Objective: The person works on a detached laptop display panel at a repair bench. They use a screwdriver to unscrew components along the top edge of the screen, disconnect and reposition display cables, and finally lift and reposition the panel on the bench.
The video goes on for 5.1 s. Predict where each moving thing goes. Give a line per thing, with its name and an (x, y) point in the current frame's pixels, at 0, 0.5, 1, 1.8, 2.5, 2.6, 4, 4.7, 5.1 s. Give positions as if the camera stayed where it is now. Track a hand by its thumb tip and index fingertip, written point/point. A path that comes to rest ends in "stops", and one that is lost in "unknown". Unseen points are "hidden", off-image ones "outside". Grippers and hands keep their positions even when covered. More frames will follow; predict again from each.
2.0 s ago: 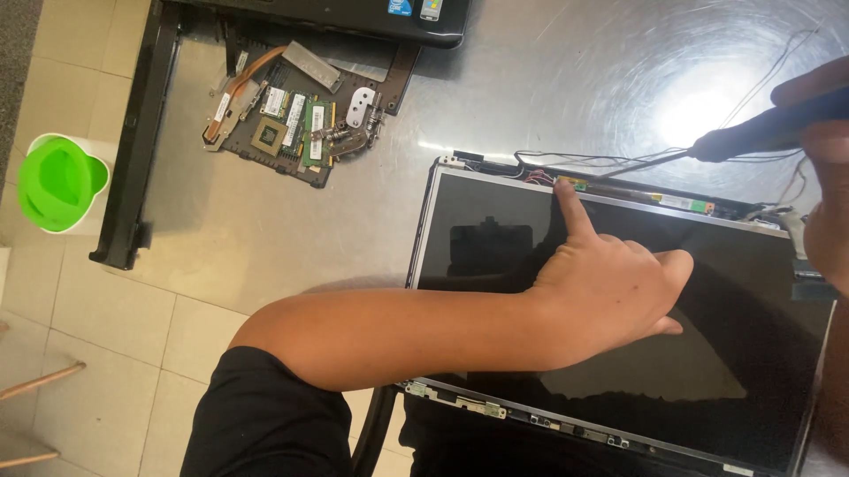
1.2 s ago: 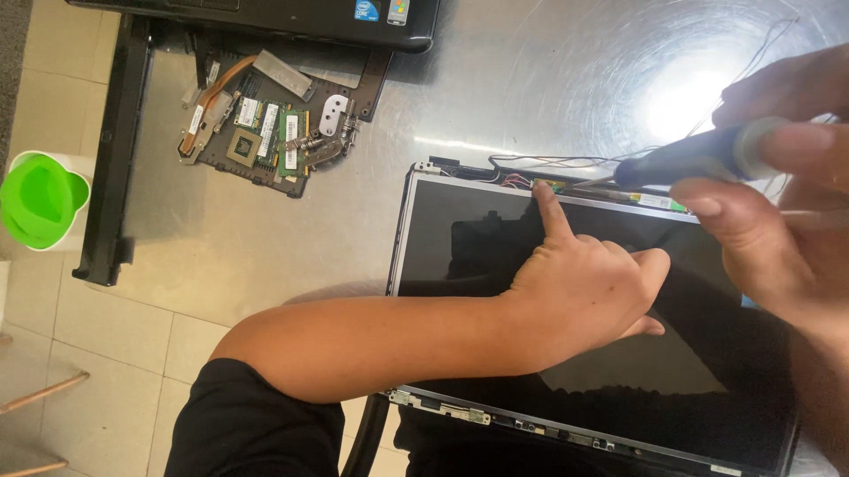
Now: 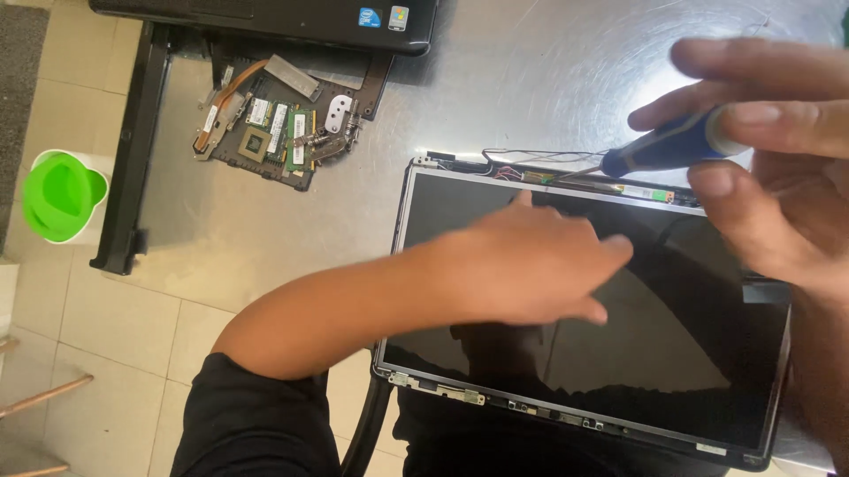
blue-handled screwdriver: (642, 154) (620, 138) (631, 153) (608, 139) (601, 127) (614, 122) (633, 124) (616, 124) (611, 119)
left hand: (605, 322)/(580, 277) (534, 170)/(537, 169) (536, 176)/(531, 173) (535, 174)/(531, 174) (537, 173)/(531, 172) (536, 174)/(532, 173) (537, 173)/(533, 173) (548, 179)/(547, 173) (540, 174)/(552, 161)
right hand: (715, 185)/(735, 130) (696, 141)/(701, 89) (639, 176)/(720, 100) (635, 152)/(679, 84) (619, 113)/(670, 73) (591, 121)/(671, 70) (596, 137)/(708, 62) (670, 112)/(679, 48) (669, 85)/(646, 31)

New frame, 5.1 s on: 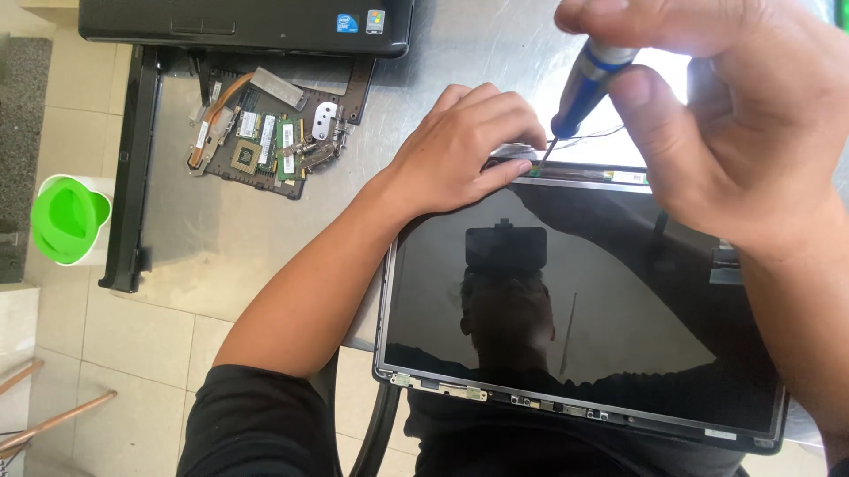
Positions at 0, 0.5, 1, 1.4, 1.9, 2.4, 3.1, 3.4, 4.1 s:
blue-handled screwdriver: (574, 106) (596, 116) (577, 119) (594, 116) (575, 122) (576, 123) (568, 121) (572, 120) (590, 119)
right hand: (626, 68)/(601, 14) (574, 145)/(645, 66) (602, 110)/(642, 58) (574, 144)/(637, 84) (600, 115)/(628, 80) (606, 117)/(633, 74) (596, 94)/(630, 74) (604, 94)/(638, 73) (571, 142)/(631, 89)

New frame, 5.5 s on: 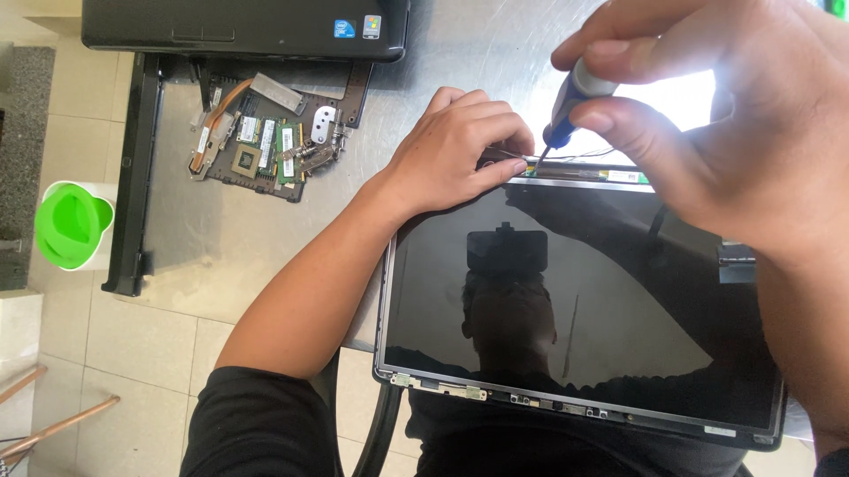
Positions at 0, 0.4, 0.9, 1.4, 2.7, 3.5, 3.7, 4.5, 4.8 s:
blue-handled screwdriver: (564, 117) (565, 116) (564, 118) (568, 120) hidden (576, 41) (574, 36) stops
long thin antenna wires: (597, 152) (597, 152) (597, 152) (597, 152) (597, 152) (597, 152) (597, 152) (483, 156) (488, 155)
left hand: (520, 164)/(521, 158) (521, 165)/(522, 159) (522, 164)/(521, 159) (522, 164)/(522, 158) (511, 140)/(533, 123) (508, 130)/(527, 106) (484, 115)/(511, 93) (468, 157)/(471, 154) (467, 162)/(468, 158)
right hand: (578, 99)/(619, 54) (569, 98)/(617, 59) (564, 105)/(613, 62) (561, 120)/(622, 63) unknown

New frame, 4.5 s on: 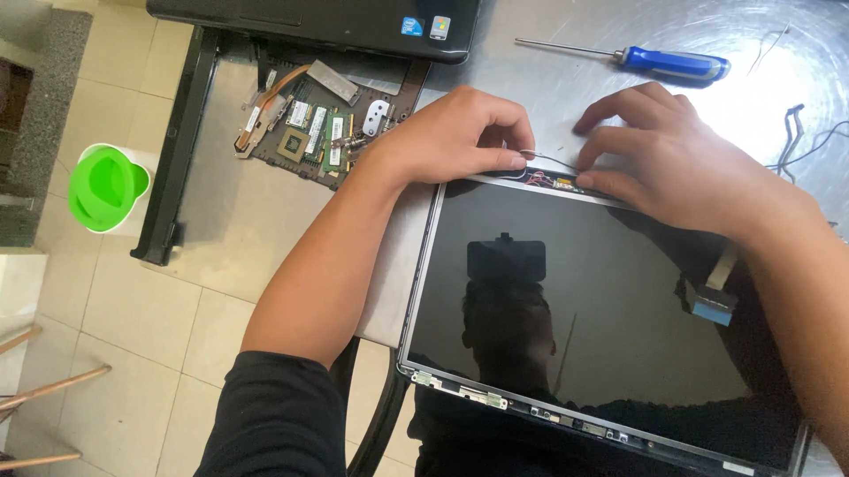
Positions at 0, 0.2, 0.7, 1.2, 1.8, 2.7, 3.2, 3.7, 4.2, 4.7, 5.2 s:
long thin antenna wires: (560, 162) (561, 163) (577, 154) (571, 155) (570, 150) (612, 147) (600, 151) (605, 157) (605, 156) (582, 154) (666, 132)
left hand: (521, 164)/(524, 162) (518, 169)/(519, 165) (513, 168)/(514, 172) (513, 165)/(516, 172) (513, 168)/(529, 150) (519, 169)/(536, 145) (523, 167)/(537, 149) (521, 160)/(529, 147) (517, 171)/(526, 148) (534, 174)/(538, 149) (543, 174)/(543, 151)
right hand: (584, 183)/(584, 170) (583, 177)/(579, 158) (580, 164)/(586, 158) (577, 163)/(576, 152) (580, 155)/(581, 147) (563, 181)/(547, 169) (561, 197)/(544, 184) (561, 193)/(548, 181) (563, 200)/(539, 181) (585, 173)/(571, 149) outside

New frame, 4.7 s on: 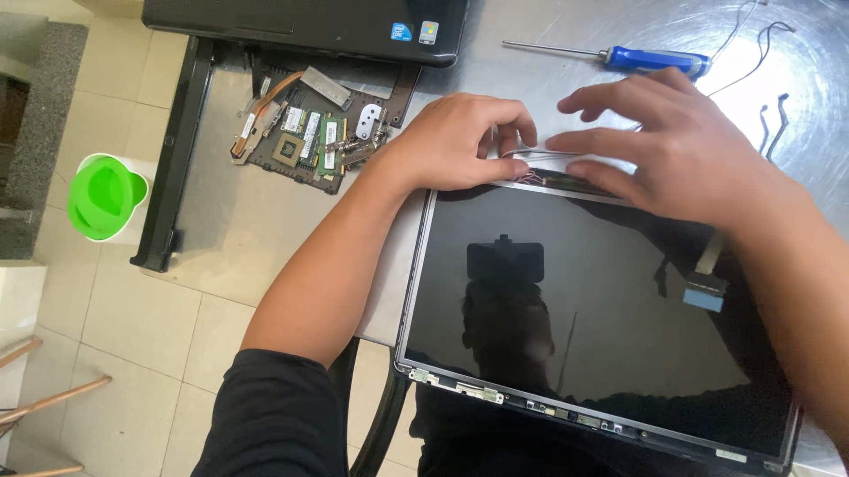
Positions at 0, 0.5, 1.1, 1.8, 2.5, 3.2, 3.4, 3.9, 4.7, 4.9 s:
long thin antenna wires: (570, 152) (652, 130) stops
flat display cable with blue tab: (706, 278) (706, 278) (706, 278) outside (848, 149) outside outside outside outside outside
short black cable with small connector: (779, 130) (779, 130) (779, 130) (786, 156) (769, 152) (775, 168) (776, 173) (833, 164) stops
left hand: (523, 173)/(526, 148) (532, 173)/(531, 151) (523, 129)/(533, 107) (518, 129)/(529, 114) (661, 194)/(681, 188) (710, 237)/(743, 204) (712, 237)/(740, 203) (703, 257)/(746, 199) (711, 270)/(734, 203) (707, 268)/(742, 205)
right hand: (572, 170)/(557, 147) outside (749, 229)/(755, 181) (766, 195)/(774, 182) (783, 198)/(782, 174) (774, 199)/(785, 190) (770, 197)/(768, 208) (777, 191)/(785, 194) (768, 192)/(783, 192) (770, 195)/(780, 190)

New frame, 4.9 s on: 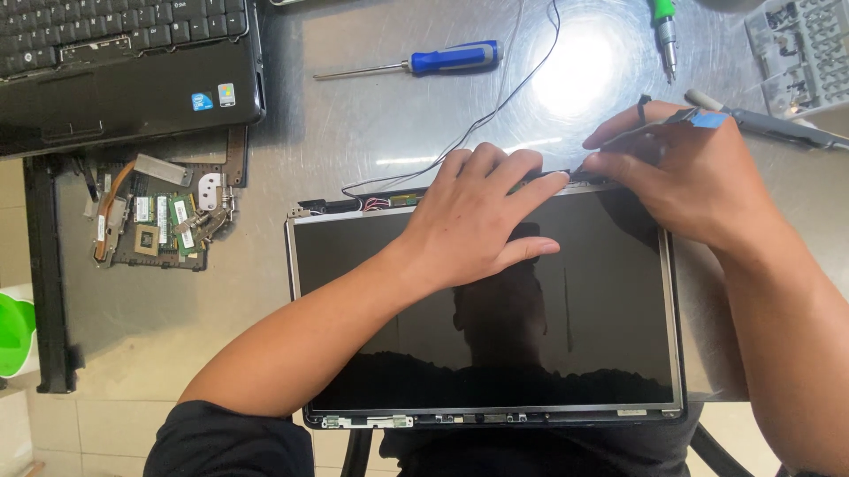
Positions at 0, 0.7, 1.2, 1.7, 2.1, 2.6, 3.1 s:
flat display cable with blue tab: (666, 122) (677, 115) (669, 124) (671, 114) (657, 100) (654, 85) (666, 129)
short black cable with small connector: (641, 113) (658, 117) (632, 130) (635, 114) (606, 126) (601, 116) (568, 118)
right hand: (589, 159)/(597, 150) (591, 159)/(601, 141) (587, 162)/(595, 147) (587, 157)/(598, 138) (609, 130)/(600, 129) (623, 131)/(628, 55) (578, 178)/(591, 150)

